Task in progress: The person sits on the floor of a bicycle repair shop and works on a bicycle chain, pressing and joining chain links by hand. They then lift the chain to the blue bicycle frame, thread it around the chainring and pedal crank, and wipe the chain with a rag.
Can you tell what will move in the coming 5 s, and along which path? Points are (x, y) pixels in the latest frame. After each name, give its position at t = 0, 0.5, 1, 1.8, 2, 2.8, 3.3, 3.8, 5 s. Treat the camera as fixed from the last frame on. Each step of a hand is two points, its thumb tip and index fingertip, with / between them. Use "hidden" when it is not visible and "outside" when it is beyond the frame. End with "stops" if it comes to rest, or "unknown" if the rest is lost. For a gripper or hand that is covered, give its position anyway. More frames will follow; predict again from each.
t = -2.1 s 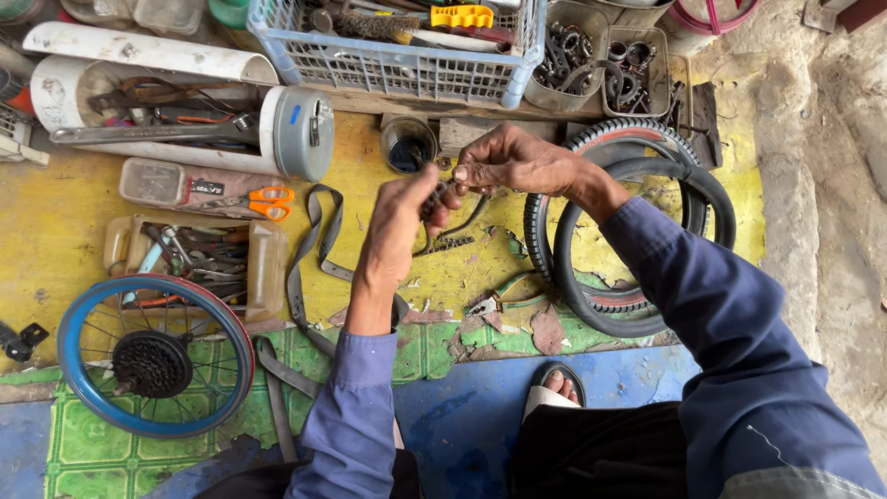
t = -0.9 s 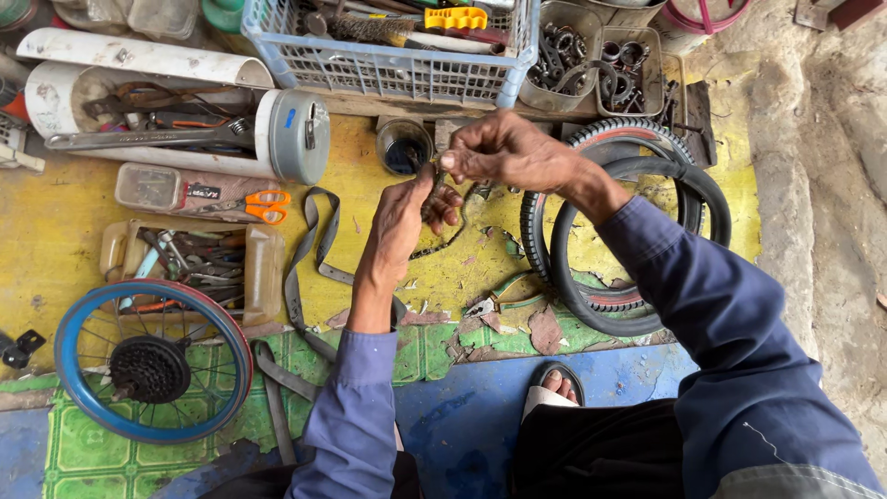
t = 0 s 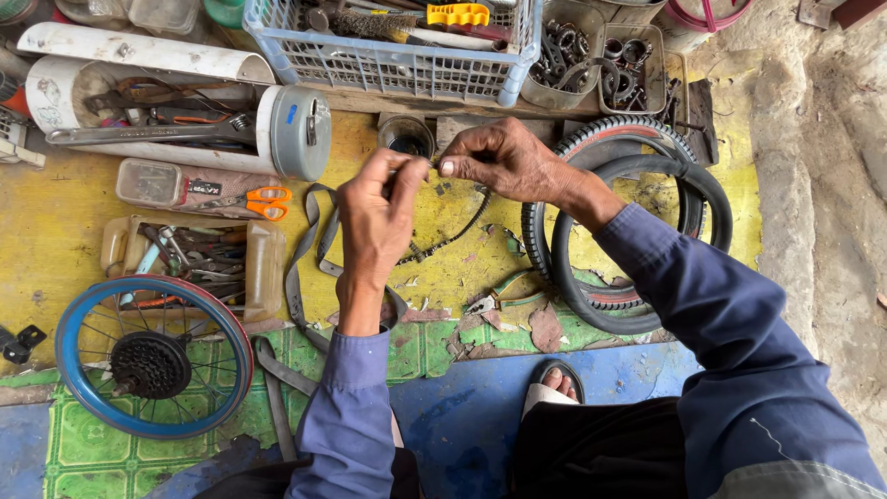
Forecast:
bicycle chain: (443, 208) (422, 161) (445, 208) (425, 167) (448, 179) (446, 163) (451, 185) (179, 153) hidden
left hand: (418, 160)/(416, 169) (370, 149)/(374, 166) (423, 170)/(428, 177) (364, 153)/(373, 177) (418, 163)/(435, 172) (433, 141)/(456, 183) (404, 149)/(420, 181) unknown
right hand: (448, 171)/(446, 168) (451, 164)/(451, 166) (441, 160)/(448, 172) (472, 165)/(481, 178) (469, 165)/(481, 176) (453, 170)/(463, 187) (495, 192)/(486, 197) (381, 160)/(345, 161) unknown

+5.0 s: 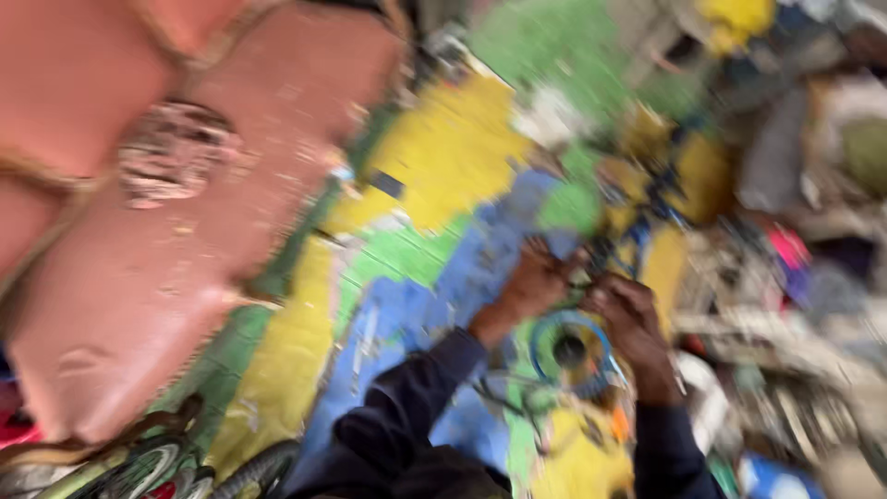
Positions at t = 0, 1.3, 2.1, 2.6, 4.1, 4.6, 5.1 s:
bicycle chain: (582, 284) (595, 99) (714, 101) (752, 70) (711, 109) (746, 113) outside
left hand: (583, 247)/(572, 262) (619, 70)/(577, 99) (747, 86)/(693, 81) (807, 63)/(738, 69) (770, 19)/(721, 66) (812, 19)/(761, 71) outside
right hand: (594, 294)/(592, 303) (601, 106)/(587, 117) (703, 104)/(697, 112) (757, 68)/(732, 85) outside outside outside

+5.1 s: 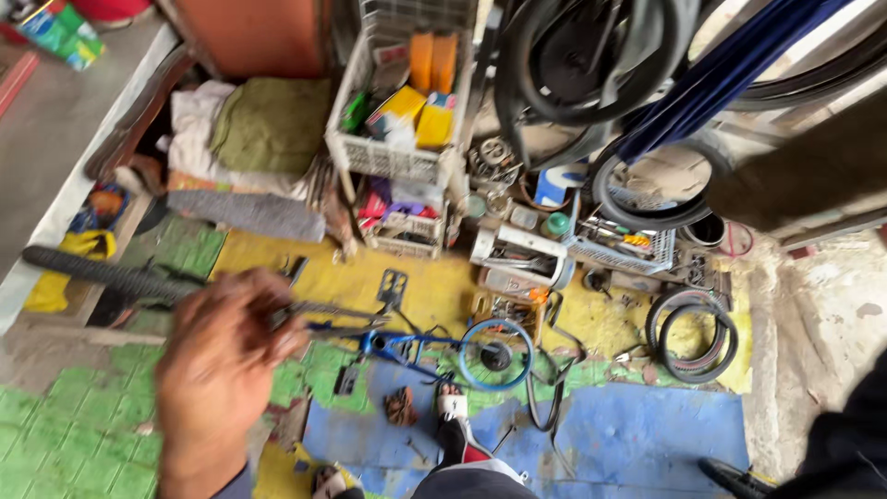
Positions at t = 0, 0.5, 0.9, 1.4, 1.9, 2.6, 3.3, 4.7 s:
bicycle chain: (308, 319) (193, 455) outside (256, 485) (274, 449) (303, 405) (361, 338) (369, 329)
olive-brown rag: (804, 173) (683, 414) (603, 491) (393, 482) (349, 441) (343, 430) stops
left hand: (215, 298)/(252, 304) (236, 386)/(272, 419) (248, 452)/(258, 481) (267, 454)/(264, 476) (290, 431)/(273, 450) (289, 411)/(289, 403) (352, 324)/(351, 313) (347, 319)/(349, 312)
right hand: (787, 208)/(808, 178) (634, 464)/(656, 428) outside outside/(421, 472) (340, 448)/(361, 427) (332, 424)/(338, 415) (398, 337)/(403, 330) (408, 334)/(410, 324)

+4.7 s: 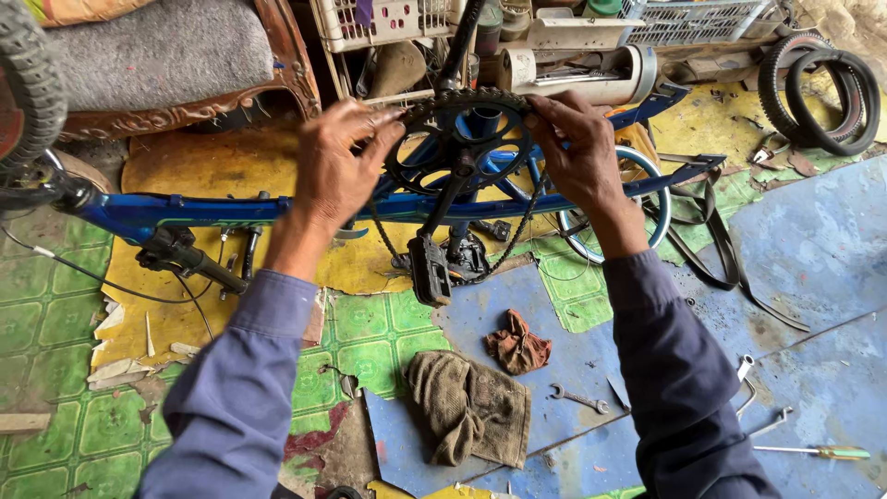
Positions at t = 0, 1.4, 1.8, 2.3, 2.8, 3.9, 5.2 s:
bicycle chain: (464, 100) (464, 92) (462, 90) (406, 228) (406, 228) (406, 228) (504, 207)
olive-brown rag: (468, 408) (468, 408) (468, 408) (468, 408) (472, 380) (475, 369) (502, 331)
left hand: (402, 125)/(400, 111) (386, 148)/(381, 132) (386, 162)/(382, 150) (341, 275)/(346, 264) (434, 313)/(433, 340) (402, 308)/(443, 289) (495, 331)/(479, 321)
right hand: (531, 118)/(527, 95) (548, 138)/(546, 119) (535, 153)/(534, 132) (469, 320)/(472, 324) (476, 312)/(478, 305) (454, 328)/(441, 312) (509, 253)/(501, 248)

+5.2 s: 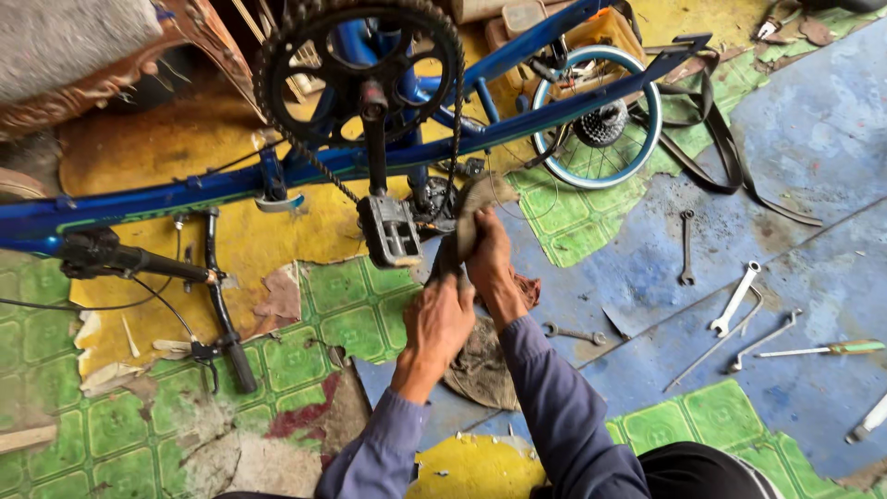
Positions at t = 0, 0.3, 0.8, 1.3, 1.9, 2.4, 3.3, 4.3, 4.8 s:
bicycle chain: (455, 146) (448, 138) (459, 132) (464, 127) (454, 72) (470, 79) (469, 107) (452, 98) (449, 82)
olive-brown rag: (474, 284) (472, 308) (474, 302) (475, 321) (475, 312) (473, 315) (473, 323) (480, 174) (461, 179)
black chainring with cranks and pedals: (364, 80) (364, 80) (378, 87) (370, 83) (356, 88) (373, 90) (362, 100) (361, 107) (366, 108)
left hand: (475, 281)/(458, 272) (448, 118)/(426, 90) (401, 26)/(398, 19) (333, 13)/outside (261, 60)/(255, 42) (436, 41)/(417, 15) (450, 52)/(431, 36) (440, 45)/(428, 28) (442, 38)/(417, 27)
right hand: (479, 195)/(470, 191) (445, 174)/(438, 182) (452, 191)/(444, 185) (457, 225)/(459, 196) (477, 179)/(458, 184) (494, 189)/(480, 198) (500, 217)/(491, 220) (461, 162)/(456, 153) (453, 108)/(450, 95)

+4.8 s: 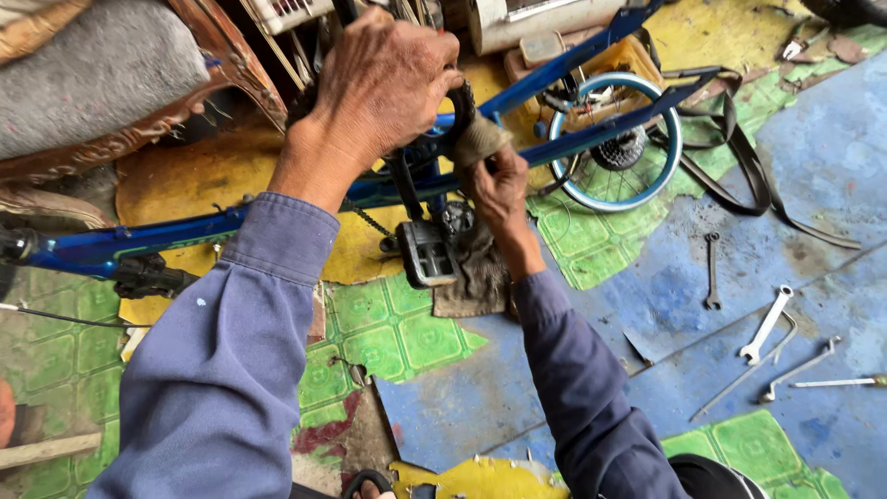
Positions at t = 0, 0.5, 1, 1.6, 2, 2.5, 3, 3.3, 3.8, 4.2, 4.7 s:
bicycle chain: (464, 118) (465, 110) (407, 156) (406, 159) (405, 164) (396, 173) (358, 209) (355, 223) (356, 205) (415, 176) (413, 183)
olive-brown rag: (475, 208) (479, 205) (480, 183) (516, 163) (489, 255) (346, 255) (389, 183) (406, 247) (453, 150) (381, 193) (382, 223)
black chainring with cranks and pedals: (388, 141) (394, 143) (393, 125) (393, 121) (396, 121) (398, 116) (413, 111) (430, 105) (400, 110) stops
left hand: (458, 78)/(435, 68) (461, 80)/(440, 73) (417, 59)/(407, 53) (361, 62)/(361, 64) (329, 82)/(337, 84) (321, 150)/(328, 157) (334, 141)/(340, 125) (342, 126)/(343, 109) (341, 103)/(351, 85) (328, 140)/(336, 127) (357, 174)/(354, 165)
right hand: (471, 137)/(468, 126) (472, 126)/(468, 115) (474, 121)/(467, 121) (575, 112)/(566, 99) (539, 221)/(520, 207) (358, 199)/(335, 192) (384, 170)/(383, 162) (335, 119)/(317, 110) (460, 52)/(446, 48) (384, 174)/(383, 164) (378, 199)/(370, 181)

